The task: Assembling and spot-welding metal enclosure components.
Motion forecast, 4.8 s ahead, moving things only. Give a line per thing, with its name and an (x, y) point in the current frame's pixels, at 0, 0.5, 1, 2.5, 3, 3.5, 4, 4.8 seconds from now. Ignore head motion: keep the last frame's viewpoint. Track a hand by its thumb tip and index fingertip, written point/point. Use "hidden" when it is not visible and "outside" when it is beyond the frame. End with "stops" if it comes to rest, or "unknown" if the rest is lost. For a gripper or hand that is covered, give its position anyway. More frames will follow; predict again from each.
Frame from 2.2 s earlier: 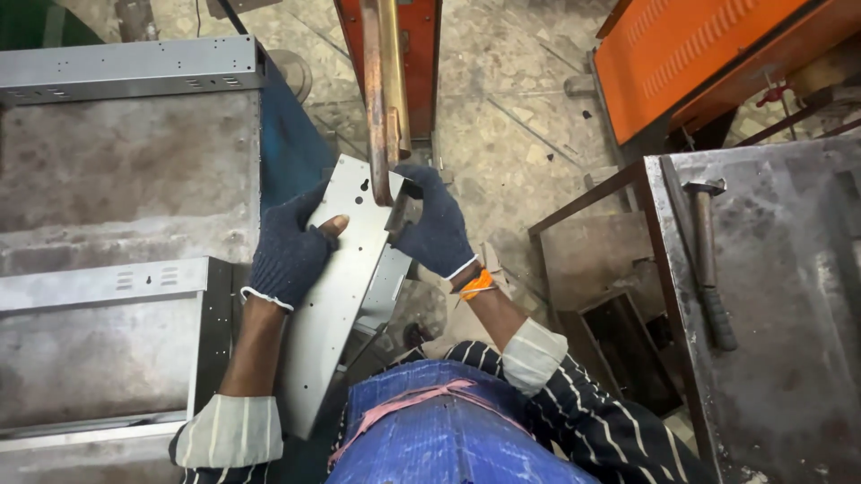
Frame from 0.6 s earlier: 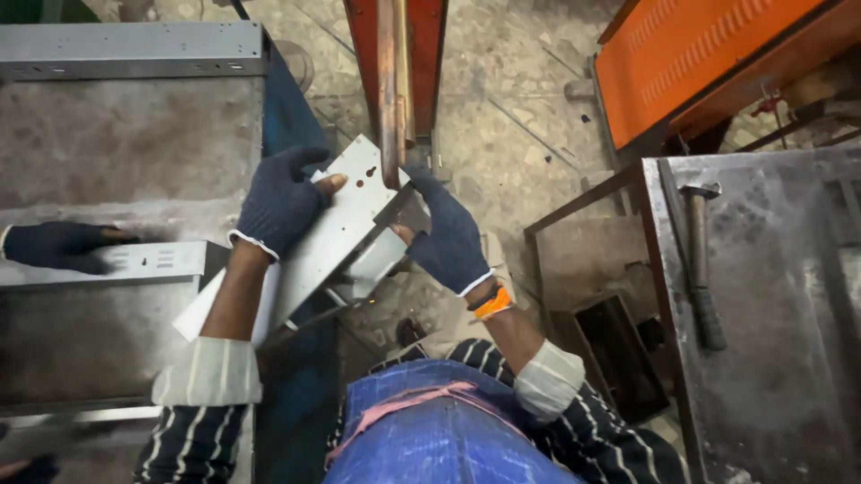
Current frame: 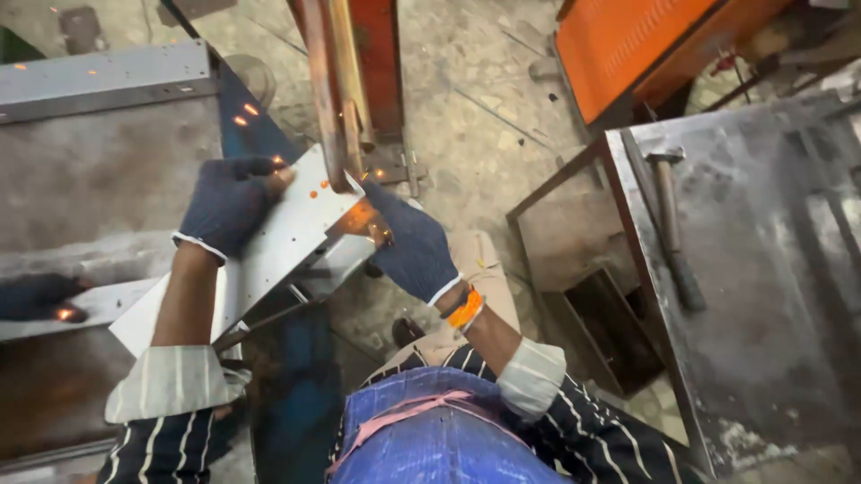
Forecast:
grey sheet-metal enclosure frame: (276, 262) (325, 317) (414, 352) (510, 337) (511, 340) (520, 305) (531, 303) (499, 293)
wooden-handled hammer: (666, 195) (666, 195) (666, 195) (666, 195) (673, 200) (690, 216) (614, 270) (578, 288)
small flat metal strip: hidden hidden (476, 245) (527, 245) (500, 246) (490, 213) hidden hidden
left hand: (290, 174)/(285, 174) (294, 215)/(308, 240) (422, 263)/(412, 277) (537, 255)/(524, 269) (517, 254)/(509, 263) (510, 217)/(497, 238) (509, 199)/(504, 233) (460, 201)/(471, 229)
right hand: (379, 228)/(370, 184) (414, 249)/(404, 211) (505, 292)/(494, 268) (632, 213)/(633, 202) (674, 228)/(700, 220) (700, 237)/(673, 240) (643, 257)/(612, 260) (605, 276)/(575, 280)

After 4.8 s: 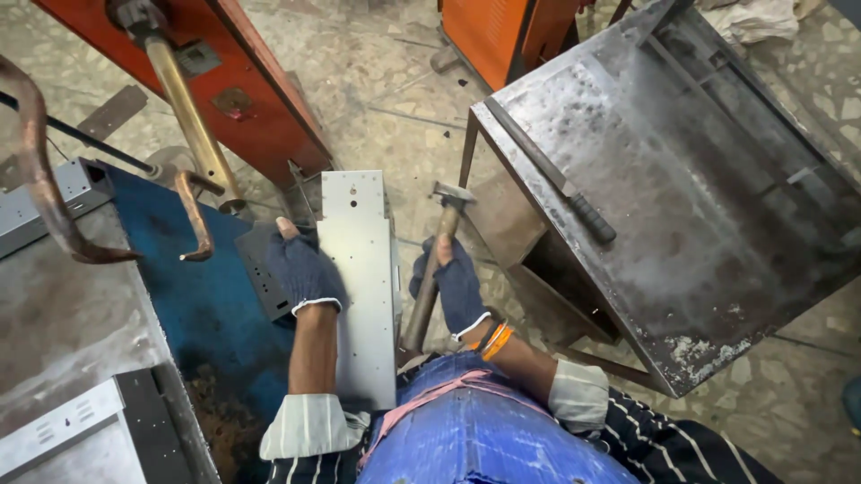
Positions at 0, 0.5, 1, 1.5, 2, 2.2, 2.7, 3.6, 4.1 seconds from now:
grey sheet-metal enclosure frame: (361, 289) (368, 288) (365, 301) (374, 310) (372, 298) (371, 293) (503, 275) (735, 152) (785, 124)
wooden-handled hammer: (436, 258) (415, 275) (439, 256) (512, 135) (520, 140) stops
small flat metal strip: hidden hidden hidden (303, 242) (366, 197) (402, 195) (373, 120) (473, 164) (522, 160)
left hand: (281, 217)/(312, 239) (291, 222)/(320, 236) (297, 228)/(320, 247) (318, 231)/(337, 245) (379, 202)/(382, 225) (408, 204)/(407, 223) (387, 125)/(395, 148) (480, 148)/(487, 183) (527, 143)/(527, 182)
right hand: (446, 239)/(427, 252) (413, 262)/(408, 271) (438, 240)/(428, 252) (497, 164)/(517, 137) (464, 255)/(453, 225) (472, 277)/(471, 260) (530, 320)/(563, 312) (738, 83)/(752, 54) (786, 48)/(810, 12)

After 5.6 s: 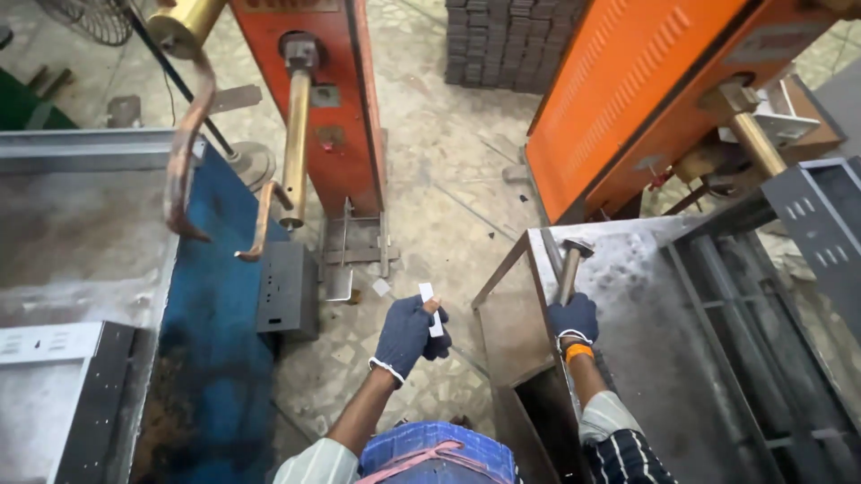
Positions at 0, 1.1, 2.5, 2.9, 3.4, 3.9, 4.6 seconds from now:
grey sheet-metal enclosure frame: (61, 403) outside (255, 421) (320, 421) (254, 402) (82, 341) outside
small flat metal strip: (430, 309) hidden (324, 329) (338, 349) (283, 367) (251, 326) (163, 286)
left hand: (436, 296)/(442, 320) (112, 389)/(93, 401) (336, 322)/(341, 343) (337, 332)/(353, 351) (285, 353)/(305, 375) (256, 313)/(271, 339) (166, 287)/(187, 290)
right hand: (557, 304)/(572, 301) (285, 318)/(285, 287) (375, 317)/(351, 297) (377, 338)/(354, 297) (312, 331)/(301, 300) (266, 283)/(270, 254) (219, 325)/(228, 236)

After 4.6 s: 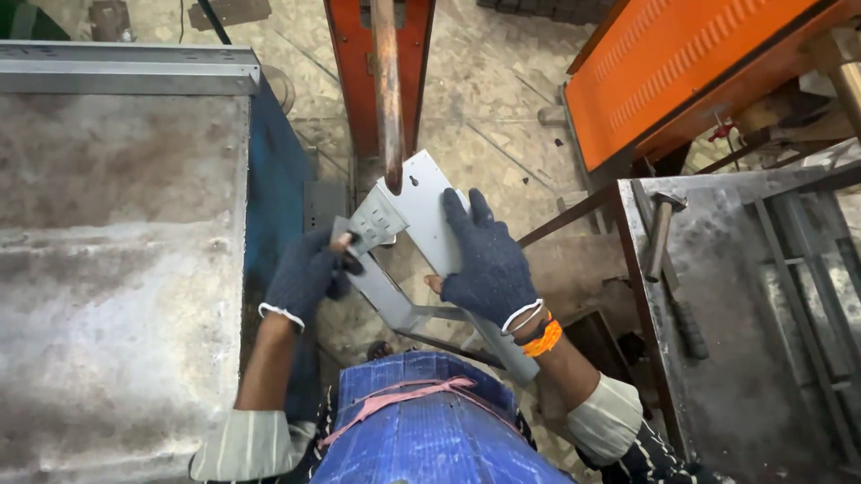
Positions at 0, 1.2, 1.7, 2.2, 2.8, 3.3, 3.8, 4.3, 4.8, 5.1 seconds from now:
grey sheet-metal enclosure frame: (437, 269) (445, 261) (442, 262) (440, 262) (438, 264) (444, 262) (451, 269) (455, 274) stops
small flat metal strip: (342, 237) (389, 211) (392, 214) (394, 208) (386, 215) (387, 208) (386, 211) (390, 216) stops
left hand: (351, 238)/(360, 242) (392, 190)/(385, 168) (394, 190)/(388, 170) (394, 183)/(377, 142) (381, 196)/(388, 165) (382, 186)/(386, 162) (378, 186)/(378, 170) (378, 186)/(386, 174) (384, 182)/(392, 174) (385, 185)/(392, 170)
right hand: (431, 285)/(452, 191) (435, 280)/(449, 181) (437, 282)/(450, 181) (438, 282)/(450, 182) (438, 282)/(445, 186) (442, 278)/(447, 181) (442, 280)/(446, 189) (437, 285)/(443, 196) (425, 269)/(438, 177) (425, 265)/(431, 174)

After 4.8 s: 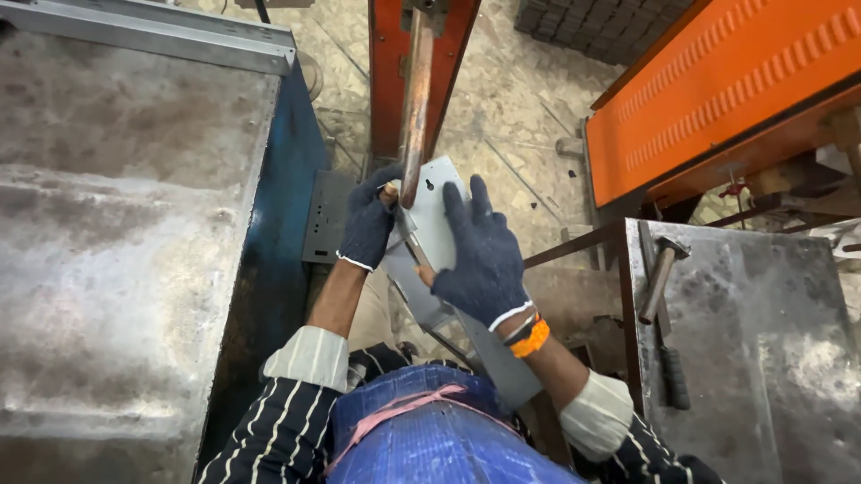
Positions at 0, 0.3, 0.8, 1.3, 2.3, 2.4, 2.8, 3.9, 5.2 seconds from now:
grey sheet-metal enclosure frame: (457, 282) (456, 283) (460, 285) (462, 286) (463, 291) (463, 290) (462, 288) (506, 264) (460, 269)
left hand: (398, 180)/(407, 174) (398, 183)/(407, 170) (422, 239)/(401, 176) (427, 206)/(400, 175) (435, 211)/(402, 182) (438, 211)/(402, 181) (436, 212)/(401, 175) (443, 234)/(400, 199) (431, 212)/(395, 162)
right hand: (426, 272)/(453, 183) (427, 268)/(446, 179) (432, 273)/(447, 180) (433, 275)/(446, 183) (429, 269)/(444, 187) (430, 271)/(445, 188) (427, 269)/(445, 186) (459, 272)/(442, 196) (425, 257)/(434, 175)

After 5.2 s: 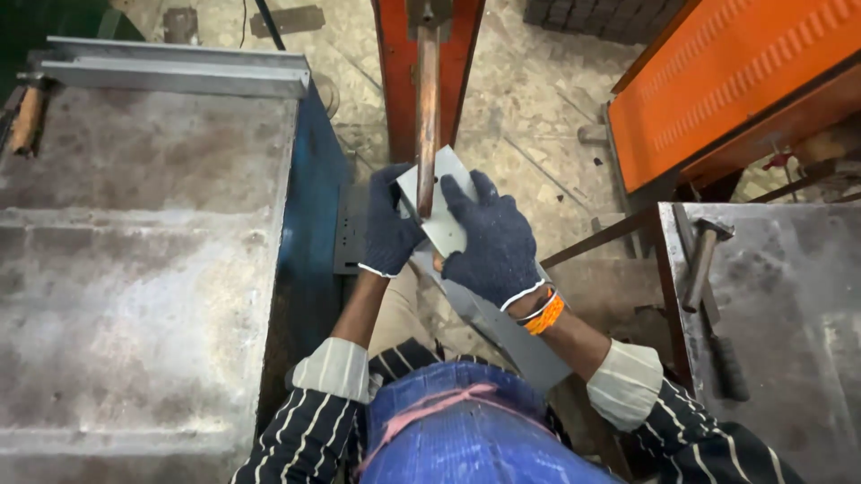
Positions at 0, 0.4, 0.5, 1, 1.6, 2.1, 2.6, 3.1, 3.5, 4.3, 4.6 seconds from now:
grey sheet-metal enclosure frame: (478, 269) (481, 275) (481, 277) (469, 287) (488, 333) (521, 388) (528, 418) (516, 384) (511, 361) (465, 369) (459, 352)
small flat metal strip: hidden hidden hidden hidden hidden (435, 320) (397, 281) (389, 285) (469, 270) hidden hidden
left hand: (445, 215)/(406, 169) (444, 217)/(403, 171) (443, 217)/(404, 172) (443, 224)/(413, 172) (450, 259)/(423, 216) (441, 319)/(437, 273) (384, 295)/(385, 303) (366, 294)/(369, 305) (451, 287)/(450, 285) (436, 360)/(433, 340) (298, 245)/(302, 248)
right hand: (441, 260)/(443, 178) (439, 261)/(441, 180) (440, 263)/(442, 181) (437, 262)/(453, 179) (446, 311)/(492, 222) (473, 382)/(509, 294) (468, 403)/(504, 310) (628, 463)/(711, 320) (716, 361)/(766, 284) (502, 383)/(522, 358) (526, 374)/(532, 358)

